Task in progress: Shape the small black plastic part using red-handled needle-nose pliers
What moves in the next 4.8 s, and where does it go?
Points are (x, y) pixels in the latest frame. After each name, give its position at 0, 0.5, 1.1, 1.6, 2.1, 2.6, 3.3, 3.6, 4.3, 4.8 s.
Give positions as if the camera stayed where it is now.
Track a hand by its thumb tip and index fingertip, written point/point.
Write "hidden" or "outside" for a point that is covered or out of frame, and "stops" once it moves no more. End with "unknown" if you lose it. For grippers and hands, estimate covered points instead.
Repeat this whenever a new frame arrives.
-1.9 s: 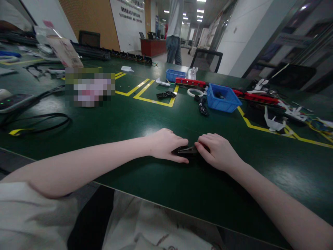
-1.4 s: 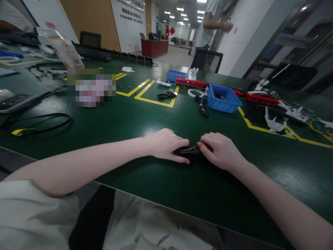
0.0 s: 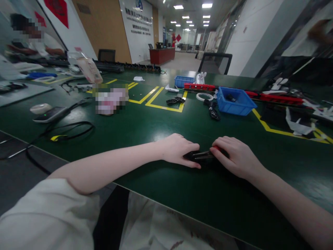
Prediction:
red-handled needle-nose pliers: (213, 152) (214, 146) (217, 148) (224, 145) (221, 153) (217, 155) (216, 153) (215, 154) (218, 155) (217, 156)
small black plastic part: (193, 156) (193, 154) (193, 151) (192, 148) (192, 150) (191, 152) (191, 151) (191, 152) (190, 153) (191, 155)
left hand: (200, 169)/(191, 154) (200, 168)/(188, 154) (202, 165)/(189, 153) (201, 160)/(190, 149) (198, 161)/(189, 149) (197, 162)/(190, 150) (197, 163)/(189, 150) (198, 163)/(190, 150) (198, 165)/(190, 151) (199, 168)/(191, 154)
right hand: (210, 148)/(213, 153) (211, 145)/(212, 147) (213, 153)/(211, 137) (221, 153)/(221, 138) (219, 161)/(222, 147) (214, 162)/(217, 150) (214, 161)/(218, 148) (212, 162)/(217, 150) (215, 161)/(218, 152) (214, 163)/(217, 154)

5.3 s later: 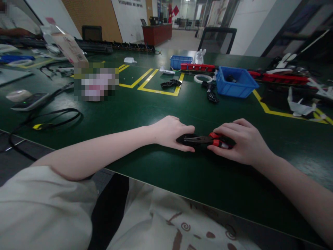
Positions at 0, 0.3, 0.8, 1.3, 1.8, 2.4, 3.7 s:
left hand: (194, 152)/(187, 137) (194, 152)/(187, 137) (194, 151)/(188, 137) (193, 152)/(187, 137) (193, 152)/(187, 137) (194, 151)/(186, 137) (190, 144)/(190, 134)

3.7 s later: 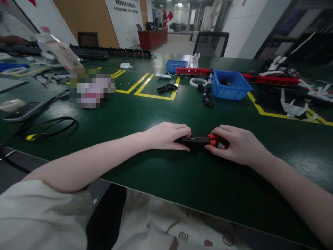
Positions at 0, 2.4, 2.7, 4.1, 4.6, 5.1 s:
red-handled needle-nose pliers: (211, 141) (224, 128) (221, 126) (212, 127) stops
small black plastic part: (184, 142) hidden (186, 136) (187, 132) stops
right hand: (207, 146)/(213, 140) (222, 132)/(222, 124) (216, 132)/(217, 121) unknown

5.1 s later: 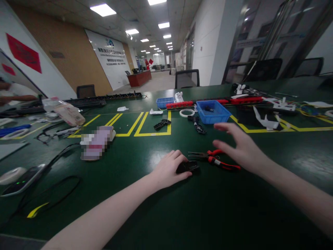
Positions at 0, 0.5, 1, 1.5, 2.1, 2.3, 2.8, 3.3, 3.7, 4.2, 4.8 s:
red-handled needle-nose pliers: (211, 157) (208, 153) (205, 162) (206, 162) (205, 162) (205, 161) (205, 161) (208, 163) stops
small black plastic part: (189, 167) (183, 163) (183, 163) (183, 163) (183, 163) (183, 163) (183, 163) (184, 165) (184, 168) stops
left hand: (191, 175)/(187, 164) (186, 168)/(186, 156) (187, 170)/(187, 160) (187, 170)/(188, 160) (187, 170)/(188, 160) (188, 171)/(188, 160) (187, 171)/(187, 161) (190, 173)/(184, 164) (190, 175)/(182, 168) stops
right hand: (211, 149)/(212, 134) (208, 157)/(212, 150) (207, 169)/(207, 155) (208, 168)/(208, 155) (207, 168)/(207, 157) (208, 168)/(207, 157) (208, 167)/(207, 157) (208, 168)/(208, 158) (208, 171)/(207, 159) stops

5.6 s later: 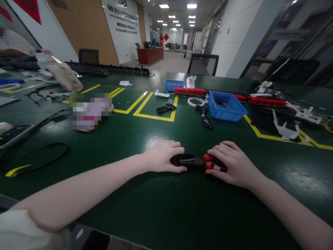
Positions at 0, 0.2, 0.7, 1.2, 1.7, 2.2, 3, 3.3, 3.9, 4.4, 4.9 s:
left hand: (186, 170)/(178, 160) (186, 171)/(178, 160) (187, 171)/(178, 160) (187, 170)/(179, 160) (186, 170)/(179, 160) (186, 171)/(178, 160) (186, 170)/(178, 160) (186, 169)/(177, 160) (187, 169)/(178, 160) (187, 169)/(178, 159) (186, 167)/(185, 153)

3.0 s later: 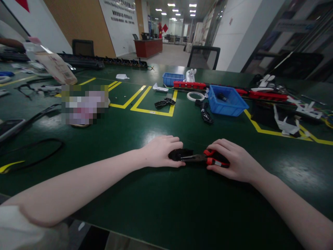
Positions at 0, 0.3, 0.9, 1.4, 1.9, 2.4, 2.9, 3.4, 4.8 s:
red-handled needle-nose pliers: (208, 158) (208, 158) (208, 157) (208, 158) (207, 157) (207, 157) (208, 156) (212, 151) (219, 146)
left hand: (185, 165)/(176, 155) (185, 165)/(176, 155) (185, 164)/(177, 155) (185, 165)/(177, 154) (185, 162)/(184, 148) (180, 157)/(180, 157) (178, 162)/(184, 154) (178, 162)/(182, 152) (189, 168)/(188, 154)
right hand: (209, 166)/(207, 152) (209, 165)/(208, 152) (208, 165)/(207, 153) (208, 165)/(207, 153) (207, 165)/(207, 154) (207, 165)/(207, 154) (208, 165)/(208, 153) (212, 157)/(211, 142) (194, 165)/(192, 159)

